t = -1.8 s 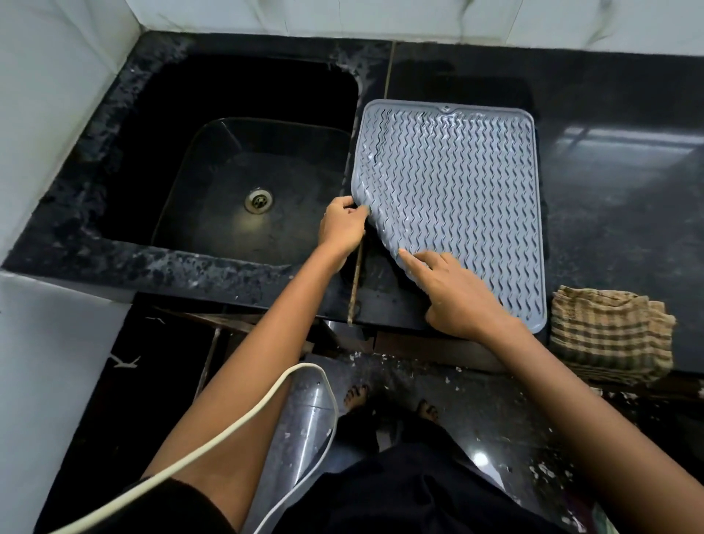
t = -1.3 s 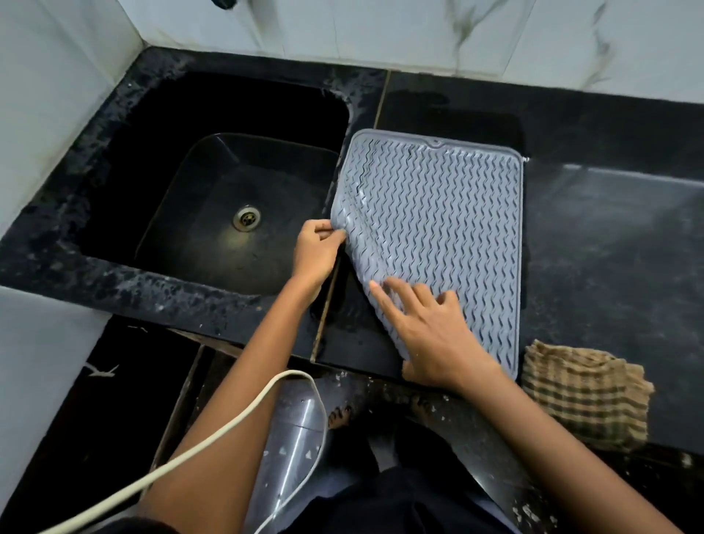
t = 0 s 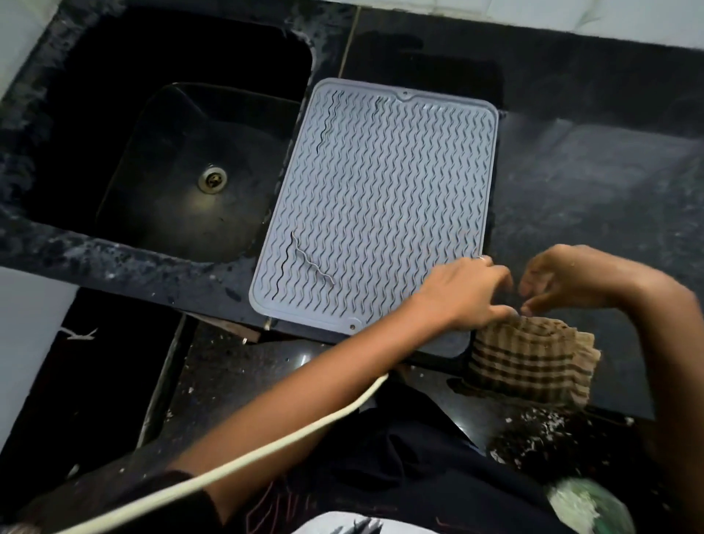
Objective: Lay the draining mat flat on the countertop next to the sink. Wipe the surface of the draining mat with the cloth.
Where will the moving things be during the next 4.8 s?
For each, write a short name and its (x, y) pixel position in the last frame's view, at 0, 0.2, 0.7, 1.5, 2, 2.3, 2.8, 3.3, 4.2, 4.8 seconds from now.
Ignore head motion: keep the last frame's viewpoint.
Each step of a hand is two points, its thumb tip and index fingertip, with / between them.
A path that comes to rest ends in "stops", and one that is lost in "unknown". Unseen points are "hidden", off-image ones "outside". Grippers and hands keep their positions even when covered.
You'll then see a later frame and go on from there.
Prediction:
brown checked cloth: (533, 360) (535, 360) (513, 356) (439, 257) (431, 249) (426, 245) (445, 89) (507, 106) (451, 196) (471, 122)
left hand: (516, 308)/(507, 282) (522, 326)/(510, 287) (499, 326)/(495, 318) (416, 240)/(411, 226) (400, 215)/(408, 213) (390, 145)/(396, 127) (392, 137)/(385, 102) (393, 139)/(385, 102) (406, 142)/(410, 108) (407, 143)/(411, 108)
right hand: (522, 318)/(523, 301) (545, 337)/(541, 317) (538, 336)/(541, 324) (471, 238)/(460, 222) (417, 280)/(422, 240) (421, 260)/(422, 230) (449, 106)/(439, 55) (506, 116)/(484, 105) (442, 198)/(440, 190) (470, 128)/(473, 112)

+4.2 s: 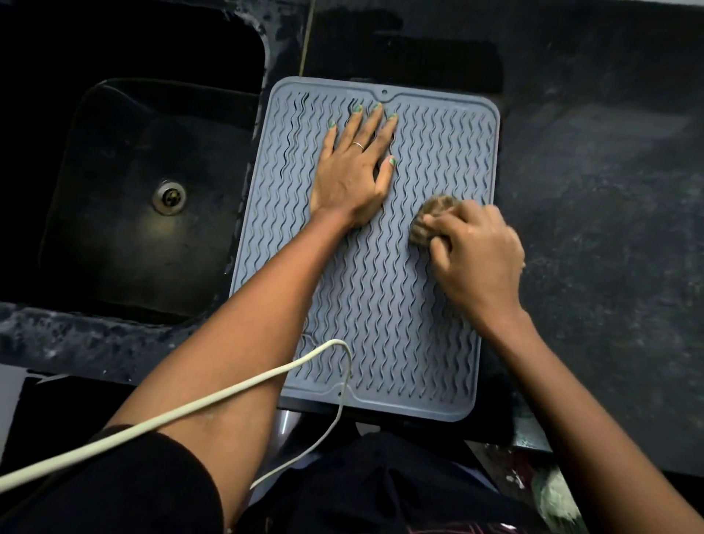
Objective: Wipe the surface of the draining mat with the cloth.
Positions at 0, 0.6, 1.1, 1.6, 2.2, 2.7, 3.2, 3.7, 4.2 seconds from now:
brown checked cloth: (445, 224) (466, 128) (472, 209) (462, 174) (486, 148) (436, 336) (441, 202) (431, 380) (438, 350)
left hand: (389, 157)/(390, 113) (389, 159)/(391, 112) (389, 159)/(389, 114) (390, 158)/(390, 112) (391, 158)/(389, 113) (393, 159)/(391, 115) (389, 221)/(379, 175) (390, 223)/(380, 176) (397, 252)/(386, 200)
right hand: (436, 234)/(432, 221) (466, 138)/(468, 115) (470, 201)/(460, 172) (462, 182)/(456, 153) (477, 134)/(493, 101) (438, 348)/(440, 325) (435, 188)/(451, 171) (411, 356)/(428, 352) (430, 333)/(447, 324)

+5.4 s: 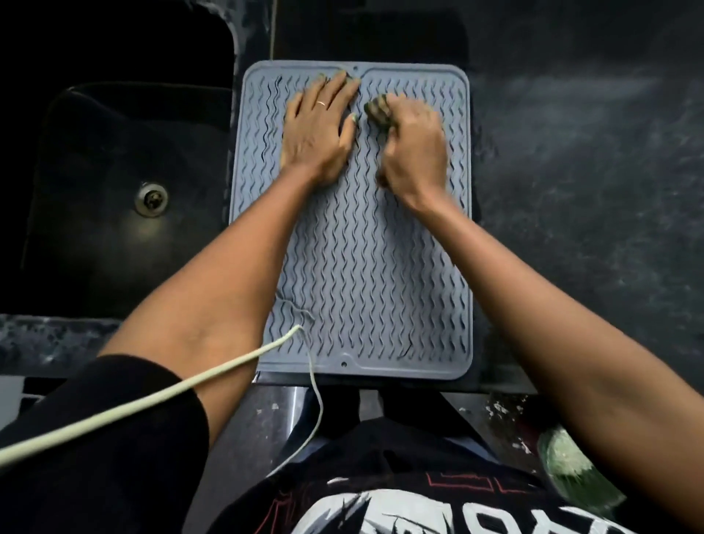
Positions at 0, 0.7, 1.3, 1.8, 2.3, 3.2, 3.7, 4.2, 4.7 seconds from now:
brown checked cloth: (385, 123) (382, 213) (384, 212) (390, 92) (384, 283) (373, 321) (373, 376) (414, 226) (411, 194)
left hand: (351, 115)/(351, 77) (343, 111)/(347, 65) (345, 112)/(346, 68) (347, 130)/(339, 86) (348, 137)/(340, 92) (345, 193)/(340, 150) (344, 211)/(339, 168) (338, 210)/(337, 177) (315, 126)/(307, 90)
right hand: (397, 121)/(390, 89) (382, 210)/(366, 200) (387, 201)/(375, 201) (381, 113)/(379, 73) (395, 270)/(367, 270) (385, 315)/(358, 295) (390, 388)/(377, 383) (478, 200)/(493, 160) (416, 223)/(408, 173)

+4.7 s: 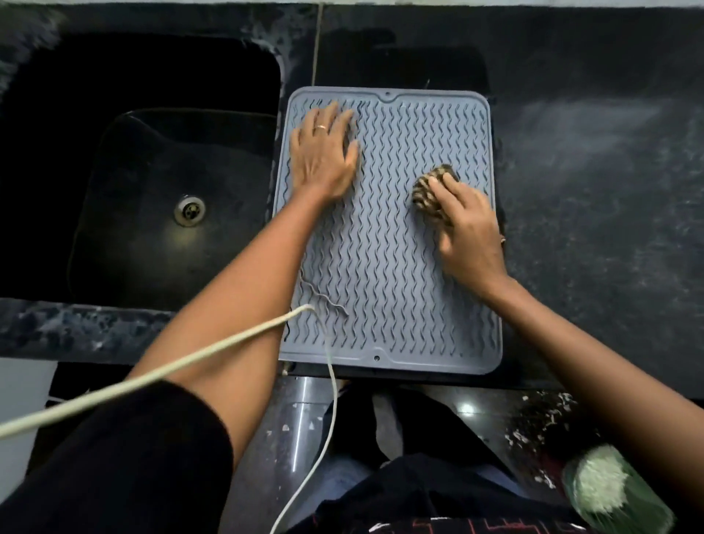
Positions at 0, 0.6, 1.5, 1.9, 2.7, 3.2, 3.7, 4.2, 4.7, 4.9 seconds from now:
brown checked cloth: (440, 198) (349, 97) (429, 108) (497, 100) (368, 231) (366, 125) (370, 151) (359, 246) (359, 152) (350, 202)
left hand: (353, 139)/(345, 110) (336, 124)/(324, 92) (342, 128)/(338, 93) (350, 130)/(345, 89) (349, 128)/(360, 95) (337, 127)/(352, 97) (341, 121)/(355, 99) (342, 112)/(354, 102) (329, 187)/(326, 151) (326, 187)/(326, 150)
right hand: (444, 225)/(437, 180) (349, 111)/(337, 73) (439, 118)/(405, 102) (504, 96)/(473, 88) (364, 237)/(359, 227) (365, 131)/(365, 114) (372, 142)/(359, 132) (355, 254)/(354, 239) (351, 169)/(359, 140) (350, 210)/(352, 195)

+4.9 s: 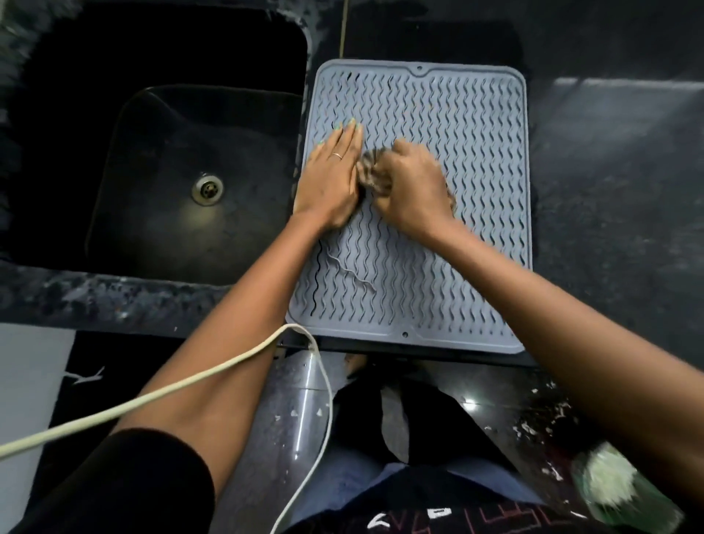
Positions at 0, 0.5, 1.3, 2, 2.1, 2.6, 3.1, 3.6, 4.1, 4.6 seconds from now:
brown checked cloth: (380, 176) (388, 162) (366, 200) (377, 259) (393, 188) (395, 115) (421, 70) (376, 85) (362, 200) (359, 126)
left hand: (354, 161)/(355, 122) (357, 159)/(357, 128) (359, 153)/(354, 132) (347, 128)/(355, 120) (340, 109)/(357, 106) (352, 67)/(344, 70) (344, 69)/(339, 72) (341, 64)/(332, 66) (343, 67)/(331, 63) (336, 57)/(322, 51)
right hand: (379, 184)/(381, 169) (387, 166)/(389, 146) (356, 208)/(365, 177) (369, 252)/(354, 232) (384, 183)/(375, 155) (399, 126)/(389, 73) (412, 67)/(392, 52) (384, 91)/(365, 51) (374, 210)/(335, 180) (355, 125)/(343, 108)

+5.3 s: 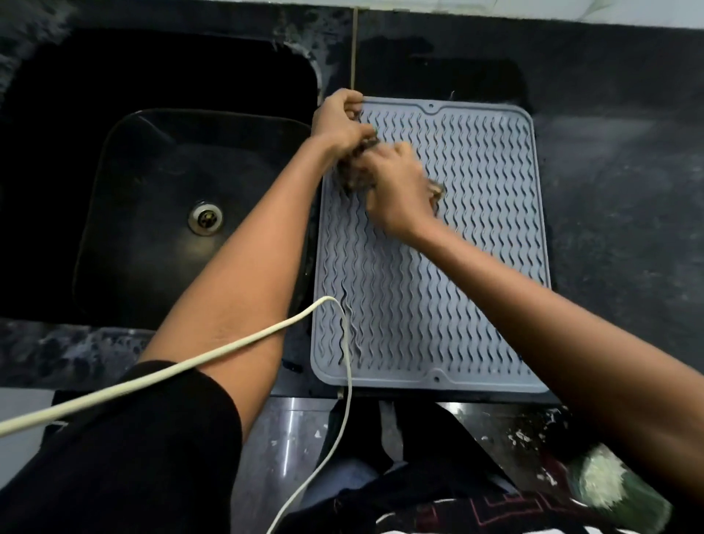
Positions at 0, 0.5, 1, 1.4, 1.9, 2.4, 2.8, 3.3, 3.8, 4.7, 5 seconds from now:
brown checked cloth: (374, 178) (374, 212) (375, 316) (373, 227) (366, 384) (390, 283) (385, 263) (358, 101) (338, 206) (382, 183) (450, 208)
left hand: (373, 130)/(359, 102) (363, 119)/(369, 125) (374, 153)/(372, 154) (364, 148)/(366, 159) (369, 152)/(364, 150) (369, 153)/(364, 157) (363, 148)/(365, 143) (314, 70)/(320, 73) (311, 62)/(325, 62) (337, 86)/(336, 86) (384, 184)/(373, 196)
right hand: (377, 179)/(357, 162) (380, 219)/(365, 197) (382, 331)/(361, 312) (371, 246)/(354, 211) (387, 367)/(349, 371) (415, 277)/(406, 257) (397, 278)/(387, 248) (370, 114)/(361, 78) (341, 214)/(332, 195) (391, 189)/(372, 171) (456, 207)/(447, 182)

